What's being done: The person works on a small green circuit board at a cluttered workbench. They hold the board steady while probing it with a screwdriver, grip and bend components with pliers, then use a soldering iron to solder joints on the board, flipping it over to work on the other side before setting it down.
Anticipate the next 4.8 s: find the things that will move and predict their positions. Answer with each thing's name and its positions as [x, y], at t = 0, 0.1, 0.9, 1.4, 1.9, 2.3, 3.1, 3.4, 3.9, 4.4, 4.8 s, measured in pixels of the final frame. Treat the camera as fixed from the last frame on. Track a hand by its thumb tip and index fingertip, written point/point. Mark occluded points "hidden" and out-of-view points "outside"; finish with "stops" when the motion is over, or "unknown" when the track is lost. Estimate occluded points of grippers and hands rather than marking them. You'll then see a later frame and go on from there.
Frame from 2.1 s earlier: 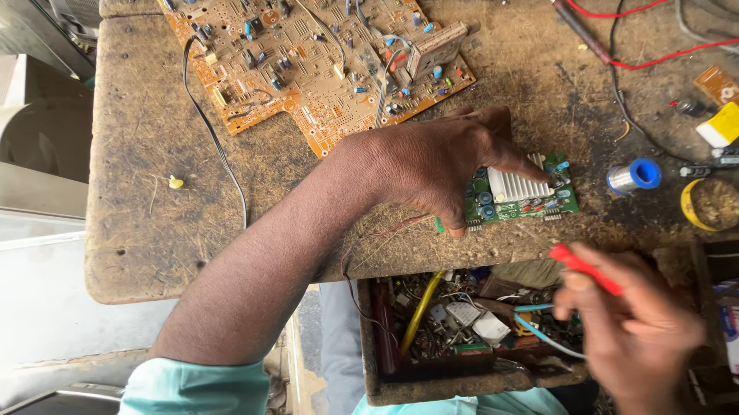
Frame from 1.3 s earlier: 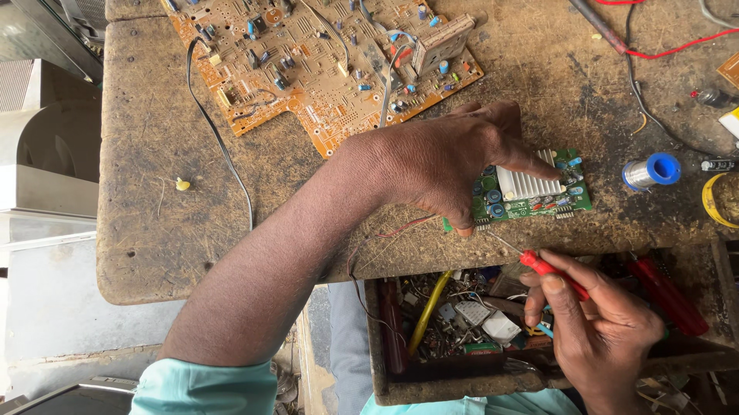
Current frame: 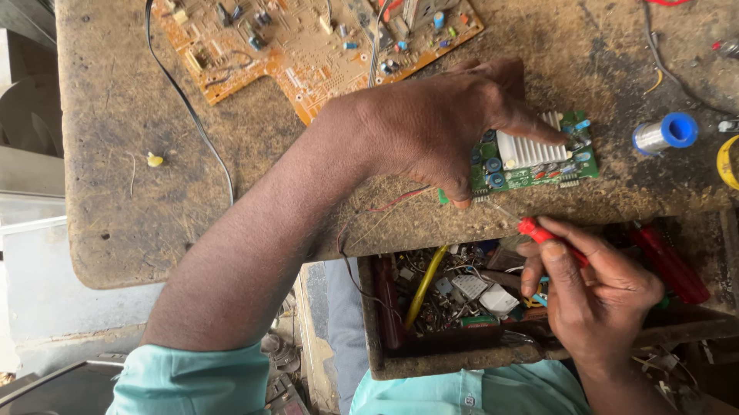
small red-handled screwdriver: [538, 233] [539, 232] [536, 232] [535, 230] [545, 215] [548, 202] [514, 239] [506, 241] [648, 215] [582, 226] [604, 177]
left hand: [450, 205]/[566, 146] [449, 203]/[566, 145] [448, 207]/[568, 147] [448, 204]/[567, 147] [447, 197]/[570, 150] [444, 199]/[568, 155] [448, 198]/[570, 151] [441, 196]/[562, 154] [444, 202]/[566, 148] [459, 198]/[557, 134] [463, 195]/[546, 145]
right hand: [550, 245]/[545, 221] [552, 245]/[546, 221] [550, 244]/[544, 217] [544, 240]/[540, 216] [557, 222]/[557, 199] [561, 210]/[552, 184] [518, 268]/[527, 225] [508, 265]/[516, 225] [652, 231]/[664, 202] [569, 227]/[582, 198] [581, 189]/[551, 166]

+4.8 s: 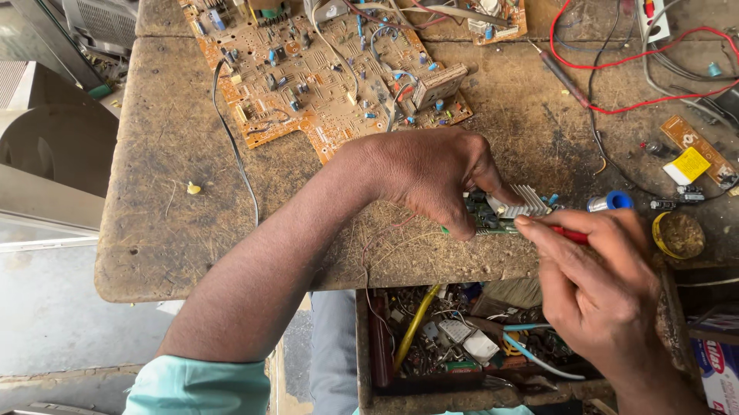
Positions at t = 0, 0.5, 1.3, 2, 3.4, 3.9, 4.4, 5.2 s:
small green circuit board with heatsink: [514, 213] [512, 212] [506, 209] [502, 205] [495, 204] [494, 205] [500, 206] [500, 206]
small red-handled screwdriver: [566, 233] [545, 227] [568, 222] [576, 203] [565, 189] [563, 190] [542, 216] [535, 221]
right hand: [549, 242]/[526, 221] [521, 224]/[504, 216] [508, 231]/[498, 224] [509, 233]/[503, 225] [498, 232]/[496, 223] [497, 232]/[497, 223] [509, 231]/[504, 221] [498, 243]/[500, 228]

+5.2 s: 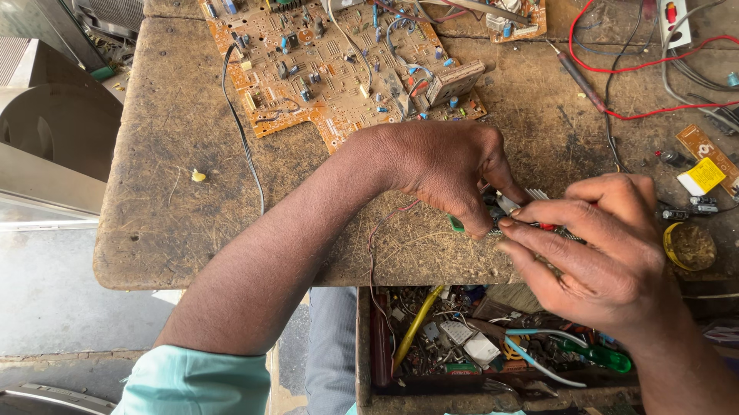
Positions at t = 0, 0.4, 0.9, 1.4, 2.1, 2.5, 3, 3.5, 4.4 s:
small green circuit board with heatsink: [512, 209] [506, 207] [507, 206] [511, 208] [512, 209] [515, 211] [515, 212] [516, 212] [524, 219]
small red-handled screwdriver: [548, 226] [577, 202] [577, 209] [572, 222] [559, 232] [552, 237] [550, 234] [553, 231] [600, 231]
right hand: [508, 246]/[512, 231] [505, 241]/[507, 230] [508, 238]/[507, 237] [510, 237]/[510, 238] [504, 235]/[509, 228] [518, 237]/[517, 236] [517, 236]/[516, 231] [517, 237]/[516, 229] [597, 226]/[607, 220]

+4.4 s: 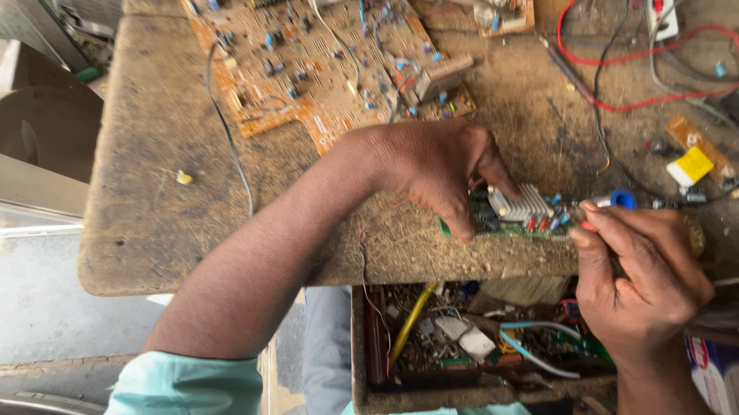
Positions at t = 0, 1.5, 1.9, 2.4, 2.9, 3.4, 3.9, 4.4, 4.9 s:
small red-handled screwdriver: [590, 224] [657, 173] stops
blue-handled needle-nose pliers: hidden [504, 348] [517, 332] [484, 316] [480, 316] [509, 301] [521, 295] [520, 291] [514, 295]
left hand: [451, 236]/[516, 199] [453, 243]/[531, 194] [460, 254]/[526, 196] [459, 257]/[529, 196] [458, 260]/[531, 196] [462, 252]/[530, 196] [459, 248]/[532, 196] [459, 248]/[531, 194] [460, 249]/[537, 199]
right hand: [588, 219]/[597, 212] [522, 371]/[525, 332] [534, 369]/[511, 340] [496, 352]/[468, 324] [497, 351]/[481, 319] [529, 339]/[516, 299] [543, 330]/[534, 289] [540, 327]/[524, 286] [524, 331]/[529, 299]

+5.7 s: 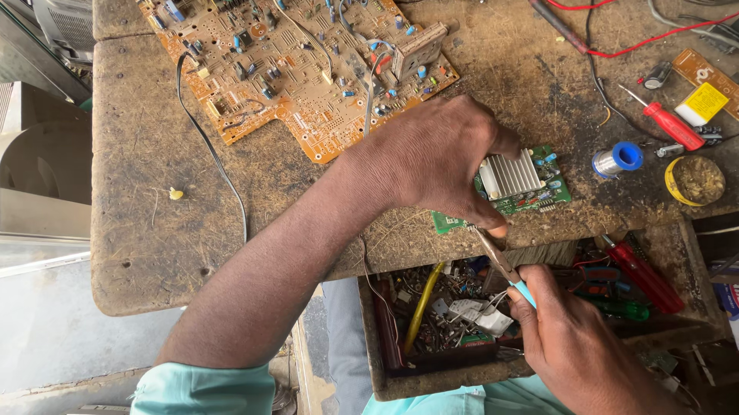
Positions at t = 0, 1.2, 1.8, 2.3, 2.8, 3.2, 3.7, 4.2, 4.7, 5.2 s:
small green circuit board with heatsink: [503, 190] [510, 186] [509, 185] [524, 187] [523, 187] [522, 185] [522, 190] [522, 193] [516, 196] [514, 196]
blue-handled needle-nose pliers: [509, 272] [514, 273] [500, 272] [502, 272] [501, 269] [502, 268] [499, 270] [499, 276] [507, 285] [512, 288]
left hand: [491, 235]/[512, 158] [500, 217]/[499, 155] [501, 219]/[509, 146] [518, 217]/[522, 156] [518, 220]/[523, 163] [518, 218]/[517, 156] [513, 219]/[520, 158] [514, 224]/[521, 151] [512, 229]/[513, 170] [513, 234]/[518, 157]
right hand: [508, 300]/[522, 279] [519, 303]/[516, 283] [512, 302]/[492, 285] [514, 303]/[493, 284] [513, 298]/[490, 281] [510, 293]/[487, 280] [508, 289]/[481, 285] [504, 303]/[479, 285] [513, 313]/[488, 292] [518, 316]/[498, 291]

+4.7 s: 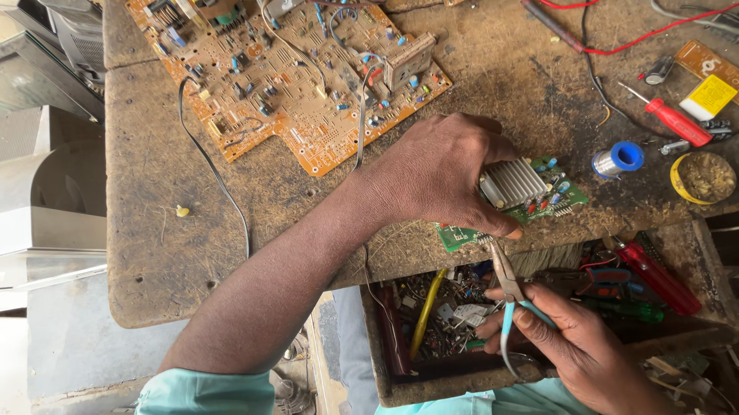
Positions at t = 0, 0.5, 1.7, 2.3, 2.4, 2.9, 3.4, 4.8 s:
left hand: [508, 235]/[508, 175] [509, 240]/[513, 162] [508, 239]/[508, 165] [507, 239]/[506, 162] [508, 240]/[508, 162] [508, 240]/[513, 156] [505, 236]/[505, 160] [505, 241]/[516, 155]
right hand: [518, 317]/[493, 296] [524, 320]/[503, 295] [525, 316]/[497, 298] [522, 311]/[490, 290] [525, 315]/[497, 288] [524, 312]/[495, 285] [529, 301]/[492, 294] [537, 322]/[544, 285]

